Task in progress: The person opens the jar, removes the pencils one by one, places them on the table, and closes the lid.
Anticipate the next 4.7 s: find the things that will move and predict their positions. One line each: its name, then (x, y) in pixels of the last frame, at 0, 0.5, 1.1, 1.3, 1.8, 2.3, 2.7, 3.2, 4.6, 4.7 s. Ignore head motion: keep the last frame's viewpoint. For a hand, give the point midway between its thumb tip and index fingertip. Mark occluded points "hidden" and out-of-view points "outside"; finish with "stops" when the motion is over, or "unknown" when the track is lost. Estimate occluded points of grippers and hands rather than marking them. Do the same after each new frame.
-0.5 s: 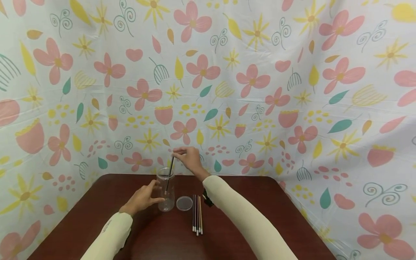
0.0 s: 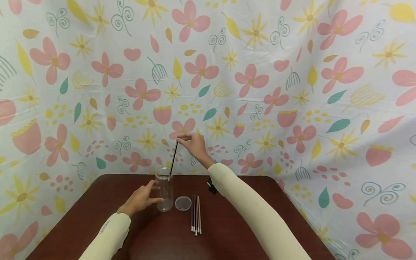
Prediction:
dark pencil with white tip: (173, 160) (183, 152) (202, 169) (206, 174) (208, 189) (206, 201) (204, 207) (201, 213) stops
right hand: (184, 138) (195, 128) (211, 145) (216, 151) (218, 167) (215, 179) (214, 184) (208, 194) (192, 196) (190, 199)

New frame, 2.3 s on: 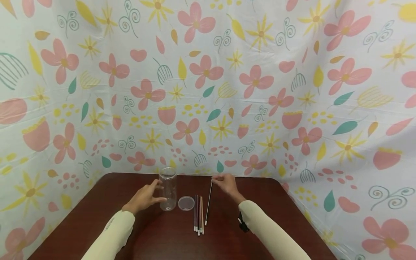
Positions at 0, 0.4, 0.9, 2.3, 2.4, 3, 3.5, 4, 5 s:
dark pencil with white tip: (209, 201) (207, 207) (204, 214) stops
clear round plastic lid: (186, 203) (186, 203) (186, 203) (186, 203) (186, 203) (187, 196) (188, 166) (170, 169) (166, 171)
right hand: (219, 180) (217, 185) (211, 194) (195, 196) (194, 199) (193, 196) (191, 166) (175, 168) (180, 168)

